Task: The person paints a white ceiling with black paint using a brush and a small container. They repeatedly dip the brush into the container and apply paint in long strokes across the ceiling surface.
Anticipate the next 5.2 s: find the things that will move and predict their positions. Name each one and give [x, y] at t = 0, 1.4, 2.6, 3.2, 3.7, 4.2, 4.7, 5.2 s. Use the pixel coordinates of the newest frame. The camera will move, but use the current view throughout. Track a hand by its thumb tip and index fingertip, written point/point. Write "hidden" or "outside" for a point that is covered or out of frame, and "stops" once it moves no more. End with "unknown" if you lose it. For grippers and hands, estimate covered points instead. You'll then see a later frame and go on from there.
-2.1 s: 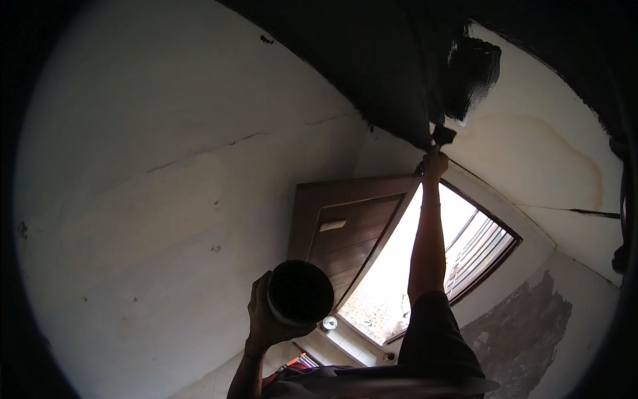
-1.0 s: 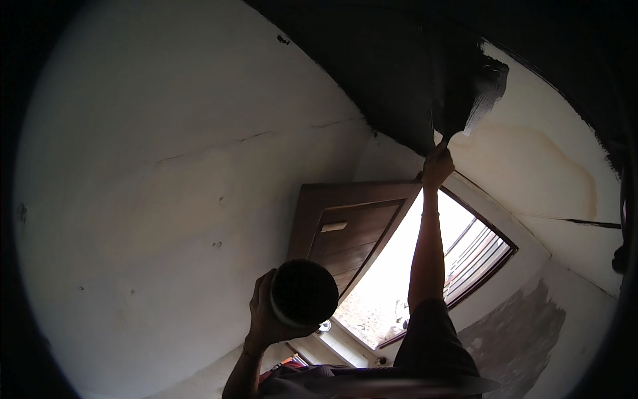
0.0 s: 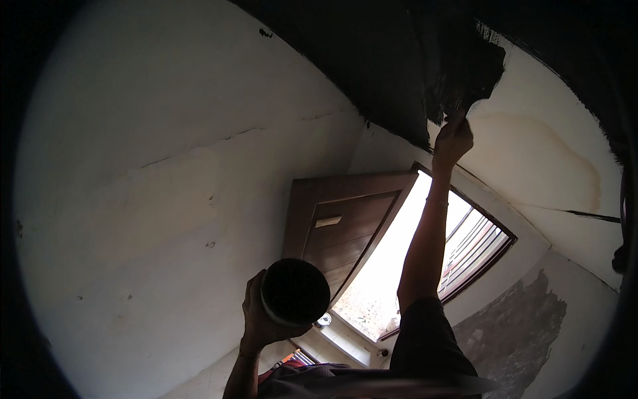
wide paintbrush: [471, 96] [478, 68] [465, 61] [438, 153] [446, 123] [446, 129] [441, 133] [444, 146]
right hand: [457, 107]/[452, 114] [461, 90]/[479, 80] [447, 82]/[449, 88] [431, 156]/[426, 163] [433, 130]/[428, 132] [431, 141]/[424, 143] [431, 143]/[423, 148] [437, 148]/[427, 154]

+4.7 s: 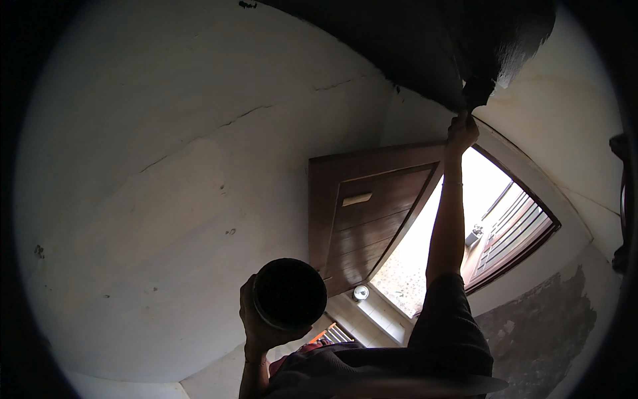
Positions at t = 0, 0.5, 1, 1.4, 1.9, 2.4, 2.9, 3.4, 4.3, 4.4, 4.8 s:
small round container of black paint: [288, 294] [284, 297] [285, 295] [286, 295] [287, 295] [286, 294] [288, 293] [287, 295] [298, 294] [299, 295] [306, 301]
wide paintbrush: [476, 97] [479, 112] [473, 85] [491, 103] [495, 90] [495, 85] [480, 97] [457, 26] [452, 133] [406, 182] [325, 307]
left hand: [308, 324]/[257, 274] [305, 326]/[253, 278] [304, 324]/[255, 274] [304, 323]/[254, 275] [304, 324]/[257, 274] [306, 323]/[258, 273] [308, 321]/[254, 274] [313, 327]/[259, 278] [313, 322]/[268, 275] [314, 321]/[271, 276] [319, 321]/[288, 283]
right hand: [464, 108]/[455, 115] [472, 114]/[460, 122] [471, 108]/[467, 111] [486, 123]/[483, 128] [488, 93]/[476, 100] [484, 103]/[477, 109] [469, 102]/[461, 108] [434, 48]/[434, 62] [450, 162]/[448, 175] [421, 219]/[422, 227] [340, 316]/[345, 312]

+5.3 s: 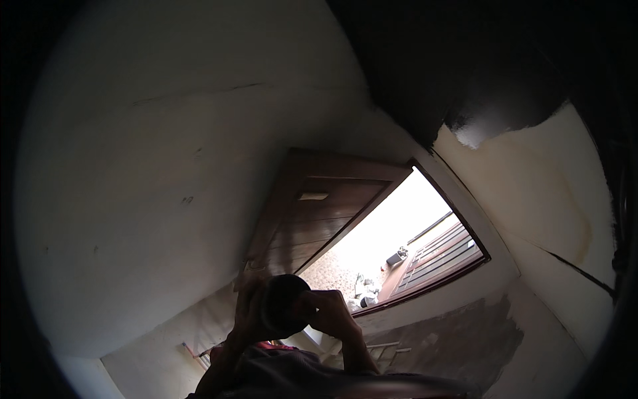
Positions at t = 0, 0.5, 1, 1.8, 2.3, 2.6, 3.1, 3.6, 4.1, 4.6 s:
small round container of black paint: [284, 304] [265, 287] [245, 295] [258, 279] [264, 280] [264, 280] [262, 276] hidden hidden hidden
wide paintbrush: [302, 306] [283, 285] [266, 295] [296, 266] [313, 254] [316, 252] [312, 248] hidden hidden hidden
left hand: [291, 317]/[268, 285] [275, 307]/[237, 272] [261, 317]/[213, 279] [274, 302]/[240, 267] [280, 302]/[247, 271] stops
right hand: [297, 310]/[297, 305] [286, 292]/[285, 287] [262, 299]/[265, 290] [343, 253]/[338, 242] [378, 247]/[370, 231] [381, 246]/[382, 226] [376, 241]/[376, 224] [315, 249]/[313, 239] [277, 280]/[276, 274] [268, 294]/[269, 290]

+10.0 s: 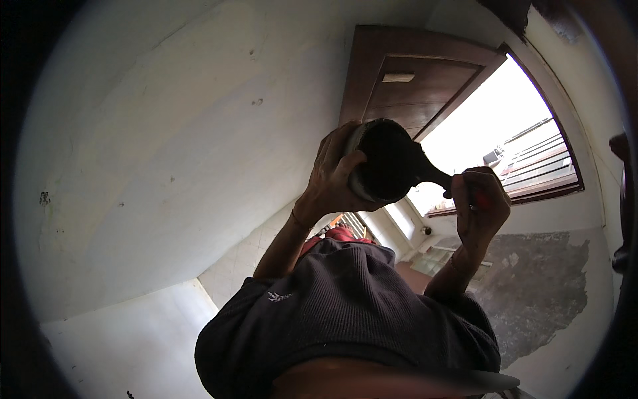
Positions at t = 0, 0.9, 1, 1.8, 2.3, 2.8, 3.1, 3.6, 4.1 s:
small round container of black paint: [381, 162] [388, 150] [392, 148] [411, 151] [397, 149] [402, 155] [401, 155] [397, 156] [396, 161]
left hand: [386, 196]/[368, 152] [389, 181]/[377, 129] [391, 180]/[379, 128] [411, 192]/[393, 129] [402, 190]/[376, 132] [401, 197]/[381, 134] [400, 198]/[381, 135] [399, 197]/[378, 137] [396, 202]/[378, 143]
right hand: [451, 176]/[457, 175] [459, 183]/[461, 174] [460, 183]/[462, 173] [611, 168]/[608, 153] unknown

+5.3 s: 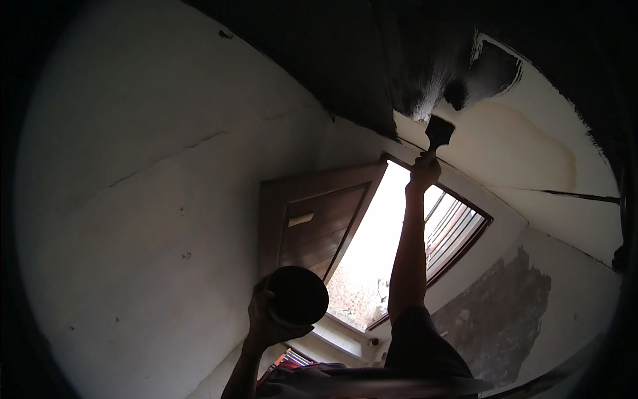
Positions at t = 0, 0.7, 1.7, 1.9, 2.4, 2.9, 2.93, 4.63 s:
small round container of black paint: [296, 297] [285, 304] [284, 305] [289, 304] [291, 304] [291, 300] [291, 300] hidden
wide paintbrush: [438, 136] [502, 75] [475, 105] [476, 67] [511, 88] [434, 141] [434, 139] [449, 113]
left hand: [309, 325]/[276, 288] [302, 331]/[262, 298] [302, 331]/[262, 298] [305, 332]/[267, 297] stops
right hand: [434, 147]/[421, 152] [473, 108]/[451, 112] [459, 130]/[442, 136] [465, 107]/[448, 117] [484, 114]/[466, 122] [430, 146]/[416, 155] [432, 142]/[417, 150] [434, 135]/[423, 146]

